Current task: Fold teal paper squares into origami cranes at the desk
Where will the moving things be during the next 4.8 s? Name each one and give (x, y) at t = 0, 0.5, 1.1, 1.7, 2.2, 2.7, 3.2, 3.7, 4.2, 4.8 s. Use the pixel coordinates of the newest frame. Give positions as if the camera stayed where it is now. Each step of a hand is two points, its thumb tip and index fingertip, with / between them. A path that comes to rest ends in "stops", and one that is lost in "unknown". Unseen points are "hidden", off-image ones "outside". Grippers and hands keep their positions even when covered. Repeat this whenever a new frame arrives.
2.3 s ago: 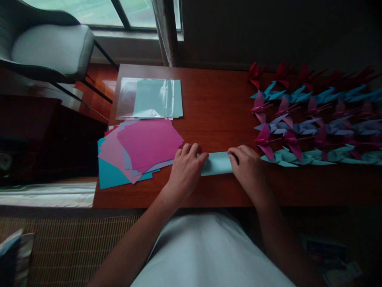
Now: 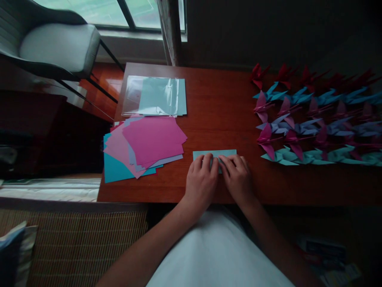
light teal paper square: (215, 160) (215, 161) (215, 162) (215, 162) (215, 161) (217, 163) (213, 163) (222, 155) (214, 164) (212, 167)
left hand: (215, 169)/(216, 159) (213, 190)/(215, 172) (231, 205)/(223, 174) (213, 201)/(205, 175) (199, 199)/(196, 176) (206, 200)/(208, 179) (201, 173)/(205, 164) (206, 171)/(207, 165) (212, 175)/(212, 161) (199, 171)/(201, 167)
right hand: (221, 164)/(218, 157) (221, 165)/(219, 157) (234, 167)/(233, 158) (234, 167)/(233, 158) (234, 163)/(238, 150) (232, 165)/(233, 162) (213, 197)/(208, 189) (236, 167)/(230, 161) (212, 179)/(209, 164) (231, 164)/(228, 168)

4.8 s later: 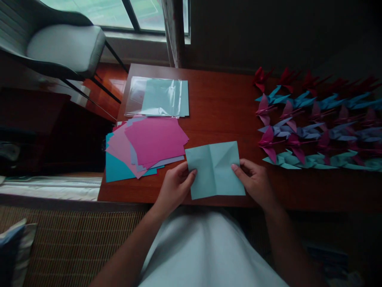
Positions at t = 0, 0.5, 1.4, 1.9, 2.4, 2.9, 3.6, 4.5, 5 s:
left hand: (200, 172)/(202, 168) (188, 169)/(194, 160) (192, 174)/(188, 178) (198, 172)/(184, 155) (197, 168)/(195, 168) (195, 167)/(192, 171) (196, 167)/(192, 172) (196, 168)/(188, 178) (197, 166)/(190, 176)
right hand: (232, 166)/(230, 170) (237, 168)/(231, 164) (243, 172)/(235, 153) (231, 168)/(237, 163) (235, 165)/(234, 164) (237, 163)/(237, 162) stops

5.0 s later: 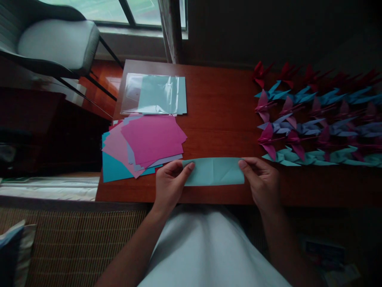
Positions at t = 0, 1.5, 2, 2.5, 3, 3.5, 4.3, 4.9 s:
light teal paper square: (213, 171) (217, 165) (216, 165) (215, 163) (217, 164) (216, 164) (214, 163) (213, 163)
left hand: (195, 164)/(189, 175) (207, 162)/(210, 159) (214, 165)/(215, 163) (217, 173)/(218, 164) (213, 173)/(218, 162) (210, 175)/(215, 162) (225, 207)/(218, 174) (223, 210)/(221, 176)
right hand: (238, 162)/(238, 162) (231, 157)/(228, 157) (221, 161)/(219, 162) (220, 169)/(219, 161) (247, 173)/(242, 164) (224, 168)/(218, 160) (223, 167)/(220, 159) (219, 161)/(220, 154)

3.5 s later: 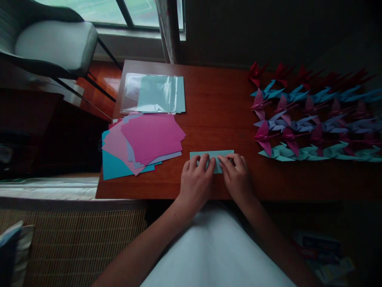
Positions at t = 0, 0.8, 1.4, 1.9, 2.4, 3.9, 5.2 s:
light teal paper square: (214, 161) (213, 160) (211, 160) (211, 167) (211, 173) (213, 163) (213, 160)
left hand: (209, 172)/(214, 159) (224, 202)/(217, 171) (222, 206)/(220, 172) (204, 183)/(206, 165) (206, 183)/(207, 163) (205, 167)/(200, 154) (197, 160)/(198, 158)
right hand: (222, 164)/(217, 157) (222, 163)/(218, 156) (217, 158)/(219, 151) (224, 157)/(222, 158) (216, 166)/(216, 166) (226, 159)/(223, 159) (234, 159)/(232, 156)

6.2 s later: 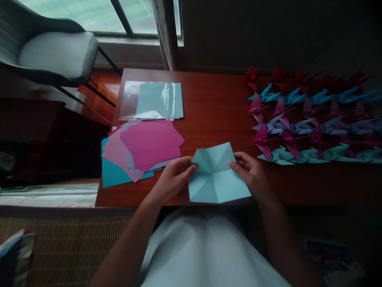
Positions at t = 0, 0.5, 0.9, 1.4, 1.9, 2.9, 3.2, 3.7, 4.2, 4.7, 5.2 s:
light teal paper square: (214, 173) (217, 166) (215, 165) (211, 163) (210, 164) (207, 165) stops
left hand: (200, 167)/(199, 171) (211, 170)/(212, 159) (209, 168)/(212, 153) (209, 158)/(206, 139) (212, 159)/(204, 134) (204, 155)/(205, 134) (205, 157)/(205, 134) (205, 157)/(205, 134) (204, 157)/(204, 134) (201, 168)/(208, 154) (207, 177)/(211, 159)
right hand: (228, 162)/(227, 159) (228, 156)/(229, 158) (231, 157)/(230, 154) (229, 164)/(221, 153) (226, 169)/(216, 158) (221, 171)/(211, 162) (220, 172)/(210, 162) (218, 173)/(208, 164) (218, 172)/(208, 164) (217, 173)/(208, 164) (218, 154)/(214, 148)

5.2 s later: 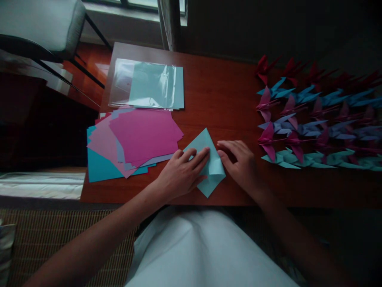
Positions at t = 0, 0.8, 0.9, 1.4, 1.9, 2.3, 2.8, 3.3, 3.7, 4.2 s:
left hand: (206, 176)/(211, 156) (205, 176)/(212, 158) (205, 177)/(212, 157) (206, 177)/(212, 157) (206, 177)/(212, 158) (206, 177)/(212, 157) (205, 176)/(213, 158) (195, 165)/(199, 150) (198, 161)/(193, 149) (197, 166)/(202, 150)
right hand: (220, 152)/(216, 145) (212, 143)/(211, 138) (212, 144)/(211, 139) (214, 143)/(213, 137) (208, 121)/(207, 113) (212, 136)/(213, 125) (222, 154)/(219, 142) (217, 156)/(212, 149) (221, 160)/(217, 153) (216, 158)/(215, 153)

